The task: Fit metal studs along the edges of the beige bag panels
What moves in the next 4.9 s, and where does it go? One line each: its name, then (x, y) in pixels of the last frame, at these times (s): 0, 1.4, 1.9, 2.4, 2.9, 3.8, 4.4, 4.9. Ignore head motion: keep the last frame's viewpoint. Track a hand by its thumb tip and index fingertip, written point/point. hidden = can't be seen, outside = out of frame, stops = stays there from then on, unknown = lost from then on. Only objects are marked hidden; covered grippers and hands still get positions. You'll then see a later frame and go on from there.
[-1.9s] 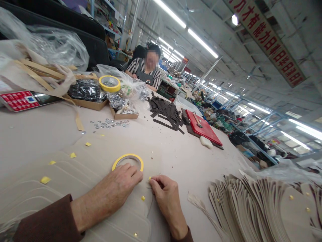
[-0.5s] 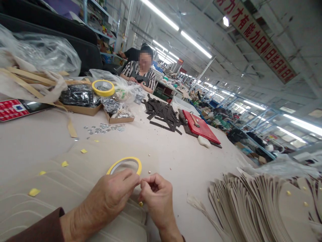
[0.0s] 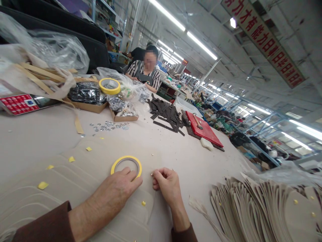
left hand: (127, 185)/(134, 189) (125, 182)/(134, 187) (131, 177)/(140, 183) (138, 181)/(147, 175) (139, 178)/(141, 186) (129, 176)/(134, 179) (133, 173)/(143, 175) (135, 177)/(146, 169)
right hand: (154, 171)/(153, 176) (156, 173)/(154, 177) (151, 188)/(148, 195) (147, 182)/(141, 184) (154, 172)/(151, 176) (155, 172)/(155, 169) (152, 189)/(149, 192) (145, 178)/(139, 179)

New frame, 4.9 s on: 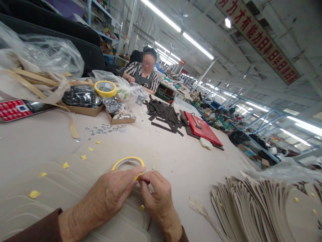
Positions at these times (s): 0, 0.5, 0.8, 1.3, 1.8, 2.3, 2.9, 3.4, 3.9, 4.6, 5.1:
left hand: (132, 181)/(143, 173) (133, 177)/(137, 185) (128, 181)/(134, 186) (126, 182)/(133, 185) (127, 182)/(134, 186) (129, 180)/(133, 187) (135, 178)/(146, 167) (134, 174)/(139, 178) (133, 177)/(134, 183) (124, 183)/(133, 188) (125, 182)/(133, 187)
right hand: (143, 182)/(137, 183) (146, 176)/(144, 180) (157, 166)/(156, 171) (155, 169)/(154, 173) (158, 165)/(158, 163) (154, 168)/(151, 172) (147, 178)/(142, 175) (146, 179)/(140, 182) (155, 171)/(156, 176) (155, 173)/(154, 177) (157, 171)/(156, 174)

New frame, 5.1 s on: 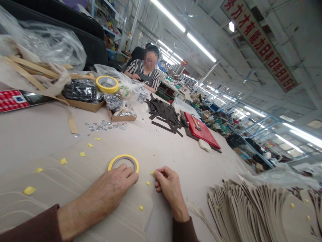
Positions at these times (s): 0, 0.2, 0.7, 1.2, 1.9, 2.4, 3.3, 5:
yellow tape roll: (123, 166) (124, 166) (126, 167) (125, 167) (124, 167) (119, 164) (119, 160) outside
stack of beige bag panels: (74, 190) (74, 190) (74, 190) (74, 190) (74, 190) (74, 190) (74, 190) outside
left hand: (123, 181)/(131, 186) (126, 180)/(132, 186) (134, 176)/(146, 167) (134, 177)/(139, 176) (131, 178)/(133, 186) (122, 177)/(129, 181) (118, 172)/(128, 174) unknown
right hand: (156, 170)/(155, 174) (153, 171)/(150, 174) (151, 173)/(148, 171) (144, 179)/(138, 183) (156, 165)/(155, 168) (156, 164)/(154, 167) (155, 164)/(150, 169) (97, 189)/(98, 192)

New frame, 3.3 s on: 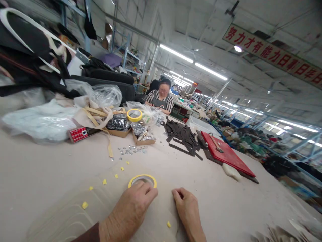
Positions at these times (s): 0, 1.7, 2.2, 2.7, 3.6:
yellow tape roll: (142, 184) (60, 161) stops
stack of beige bag panels: (106, 208) outside outside outside outside
right hand: (176, 191)/(172, 196) (128, 212)/(127, 215) unknown

